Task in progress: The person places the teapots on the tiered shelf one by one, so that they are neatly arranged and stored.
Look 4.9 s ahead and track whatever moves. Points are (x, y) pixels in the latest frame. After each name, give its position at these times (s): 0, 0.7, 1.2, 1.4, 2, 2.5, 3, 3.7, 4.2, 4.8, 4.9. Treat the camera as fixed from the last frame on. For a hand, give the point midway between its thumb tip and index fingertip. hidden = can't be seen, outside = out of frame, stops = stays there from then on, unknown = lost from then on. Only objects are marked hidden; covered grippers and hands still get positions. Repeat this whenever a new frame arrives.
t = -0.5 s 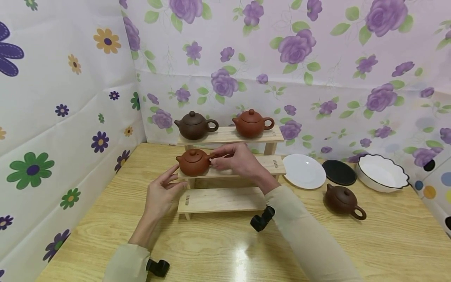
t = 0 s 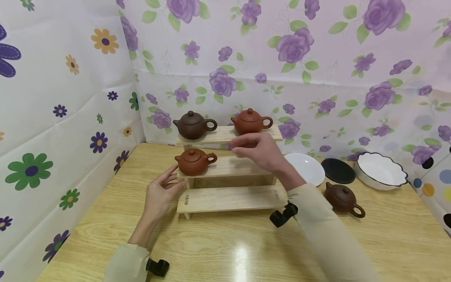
dark brown clay teapot: (340, 198) (340, 198) (340, 198) (340, 198) (340, 198) (342, 197) (341, 197) (343, 197) (339, 196) (334, 183) (332, 181)
right hand: (230, 147) (298, 140) (348, 164) (357, 177) (361, 199) (353, 203) (350, 204) (352, 201) (350, 200) (345, 187) (343, 184)

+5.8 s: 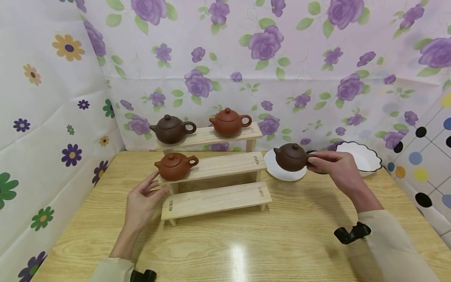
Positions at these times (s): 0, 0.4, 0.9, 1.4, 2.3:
dark brown clay teapot: (291, 157) (282, 153) (262, 151) (245, 154) (236, 157)
right hand: (304, 158) (294, 152) (276, 150) (259, 151) (250, 152)

